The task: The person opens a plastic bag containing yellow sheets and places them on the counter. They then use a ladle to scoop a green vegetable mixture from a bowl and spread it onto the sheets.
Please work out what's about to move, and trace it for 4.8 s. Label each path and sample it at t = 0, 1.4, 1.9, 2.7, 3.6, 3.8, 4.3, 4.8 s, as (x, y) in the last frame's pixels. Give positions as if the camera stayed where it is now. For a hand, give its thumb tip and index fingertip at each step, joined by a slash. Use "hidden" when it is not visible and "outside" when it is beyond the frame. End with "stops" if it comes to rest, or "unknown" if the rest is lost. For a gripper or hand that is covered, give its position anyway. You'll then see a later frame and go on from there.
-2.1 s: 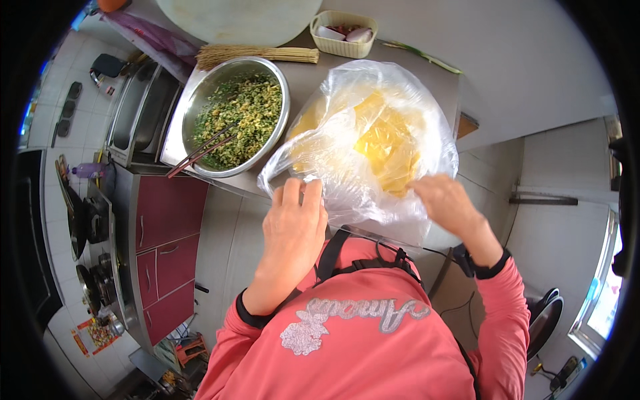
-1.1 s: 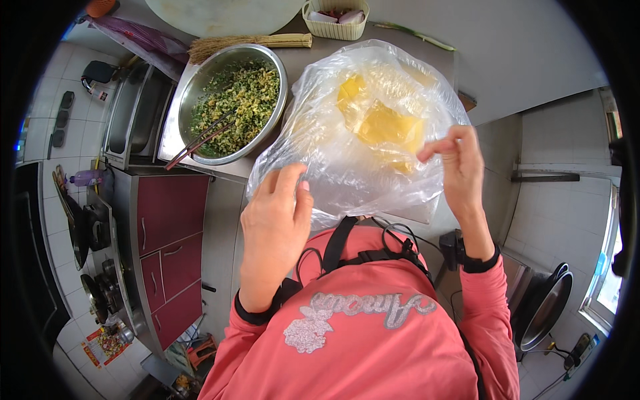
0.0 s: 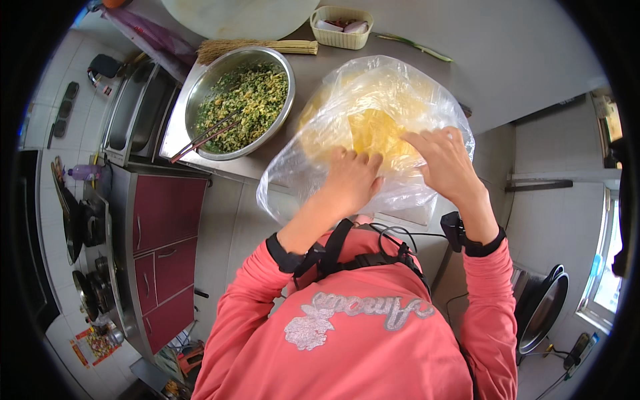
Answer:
clear plastic bag: (370, 138) (365, 143) (376, 149) (376, 152) (382, 151) (382, 151) (370, 137) (366, 138)
stack of folded yellow sheets: (368, 122) (368, 122) (368, 122) (372, 140) (380, 137) (376, 138) (365, 111) (406, 117)
left hand: (376, 177)/(373, 160) (370, 171)/(377, 166) (386, 213)/(404, 192) (379, 218)/(393, 199) (391, 167)/(388, 147) (383, 161)/(383, 148) (343, 171)/(351, 156) (325, 193)/(331, 186)
right hand: (420, 153)/(418, 146) (409, 162)/(407, 165) (430, 160)/(428, 157) (412, 140)/(409, 151) (420, 141)/(409, 143) (402, 133)/(397, 135) (401, 87)/(397, 86) (474, 102)/(459, 97)

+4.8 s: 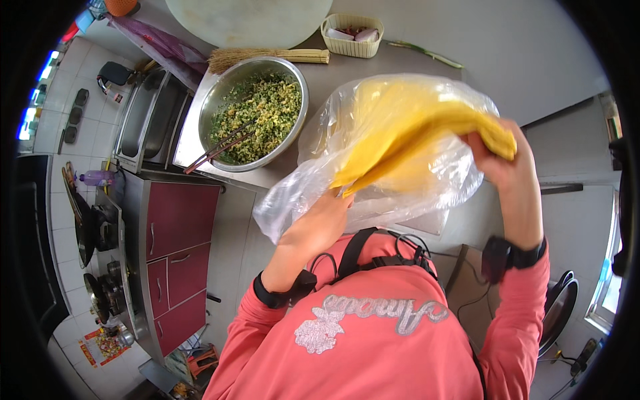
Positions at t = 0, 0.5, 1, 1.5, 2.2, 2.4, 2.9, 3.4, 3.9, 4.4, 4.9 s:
clear plastic bag: (380, 150) (338, 125) (293, 129) (330, 96) (390, 128) (386, 129) (392, 130) (383, 123) (386, 114) (389, 147) (382, 150)
stack of folded yellow sheets: (420, 130) (433, 179) (214, 222) (353, 195) (357, 81) (358, 82) (397, 87) (426, 99) (420, 93) (352, 163) (365, 152)
left hand: (340, 204)/(346, 198) (347, 147)/(352, 129) (348, 141)/(354, 113) (324, 140)/(331, 114) (360, 198)/(358, 192) (358, 198)/(359, 189) (387, 195)/(388, 178) (377, 210)/(379, 196) (367, 191)/(370, 182) (347, 215)/(355, 191) (343, 155)/(360, 154)
right hand: (487, 114)/(471, 108) (558, 205)/(532, 145) (500, 191)/(438, 118) (418, 123)/(397, 121) (410, 28)/(407, 29) (404, 43)/(400, 36) (436, 41)/(427, 28) (489, 62)/(460, 33) (484, 64)/(451, 29) (409, 181)/(381, 158) (389, 198)/(381, 180)

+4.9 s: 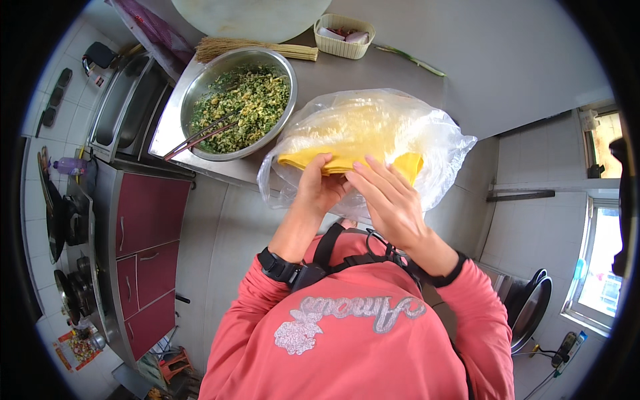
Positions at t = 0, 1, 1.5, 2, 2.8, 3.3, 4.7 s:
stack of folded yellow sheets: (355, 145) (359, 148) (362, 146) (359, 150) (359, 145) (364, 143) (356, 160)
single yellow sheet: hidden hidden hidden hidden (359, 142) (364, 141) (356, 157)
left hand: (327, 150)/(343, 150) (339, 143)/(340, 143) (337, 142)/(339, 144) (312, 147)/(314, 151) (303, 143)/(307, 147) (296, 135)/(296, 137) (287, 146)/(287, 132)
right hand: (374, 192)/(368, 174) (411, 138)/(411, 133) (401, 161)/(411, 152) (411, 210)/(411, 210) (372, 100)/(379, 101) (432, 113)/(434, 117) (427, 154)/(438, 135)

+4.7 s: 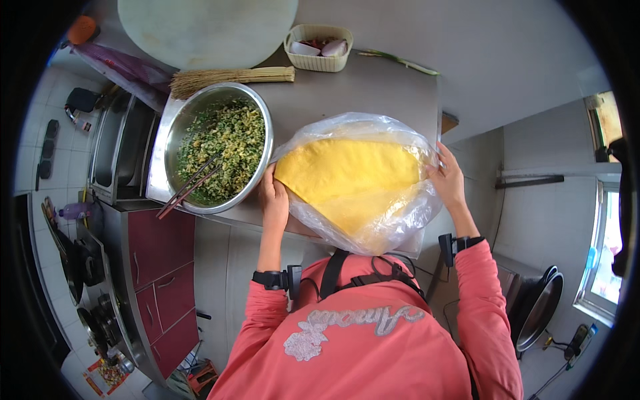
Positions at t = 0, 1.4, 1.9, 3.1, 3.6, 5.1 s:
clear plastic bag: (358, 180) (359, 186) (354, 177) (365, 179) (378, 174) (378, 174)
stack of folded yellow sheets: (350, 180) (350, 180) (353, 176) (362, 175) stops
single yellow sheet: (350, 177) (350, 177) (353, 172) (350, 171) (350, 165) (355, 161)
left hand: (277, 179)/(275, 164) (288, 235)/(296, 224) (324, 196)/(320, 171) (356, 261)/(370, 251) (322, 215)/(326, 210) (301, 172)/(295, 160)
right hand: (424, 168)/(436, 144) (412, 239)/(406, 229) (431, 154)/(432, 139) (407, 194)/(411, 191) (396, 183)/(393, 188) (414, 185)/(421, 181)

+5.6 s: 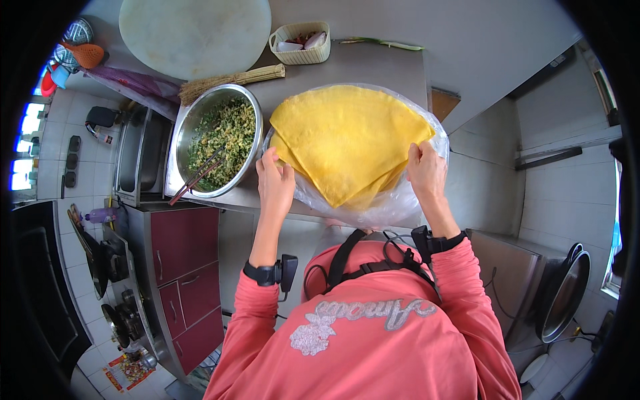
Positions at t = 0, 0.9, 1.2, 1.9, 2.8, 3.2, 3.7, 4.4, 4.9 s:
single yellow sheet: (350, 138) (312, 146) (320, 148) (335, 135) (360, 132) (345, 144) (321, 157) stops
pair of dark brown chopsticks: (195, 179) (195, 179) (195, 179) (189, 192) (230, 172) (226, 177) stops
left hand: (288, 167)/(276, 151) (237, 178)/(244, 168) (274, 185)/(279, 179) (310, 183)/(318, 171) (334, 180)/(341, 163) (336, 173)/(345, 159) (265, 228)/(270, 219) (245, 329)/(248, 330) (255, 324)/(260, 326)
right hand: (412, 147)/(417, 157) (380, 172)/(367, 155) (361, 185)/(352, 177) (199, 201)/(179, 188) (246, 194)/(229, 180) (312, 163)/(317, 135) (298, 195)/(289, 180) (202, 208)/(203, 208) (197, 179)/(196, 181)

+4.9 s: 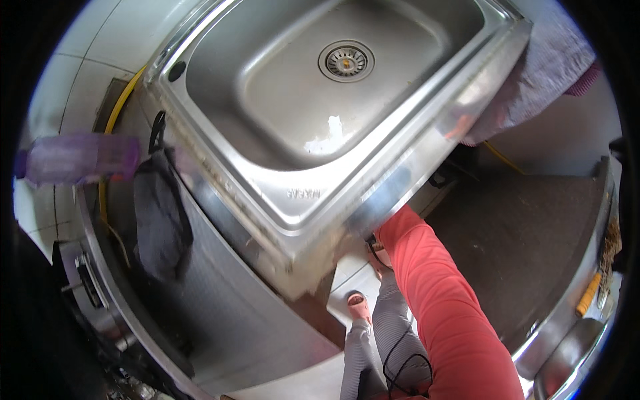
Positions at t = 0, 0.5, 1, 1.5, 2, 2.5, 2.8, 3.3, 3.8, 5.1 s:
pair of dark brown chopsticks: outside outside outside outside outside outside (550, 398) outside (537, 398) (541, 386)
steel ladle: hidden hidden (371, 203) outside outside hidden hidden hidden hidden hidden
left hand: (318, 393)/(321, 393) (317, 377)/(320, 378) (312, 372)/(311, 368) outside outside outside outside outside outside (540, 386)/(538, 383)
right hand: (358, 172)/(352, 171) (354, 163)/(351, 165) (368, 227)/(370, 233) outside unknown

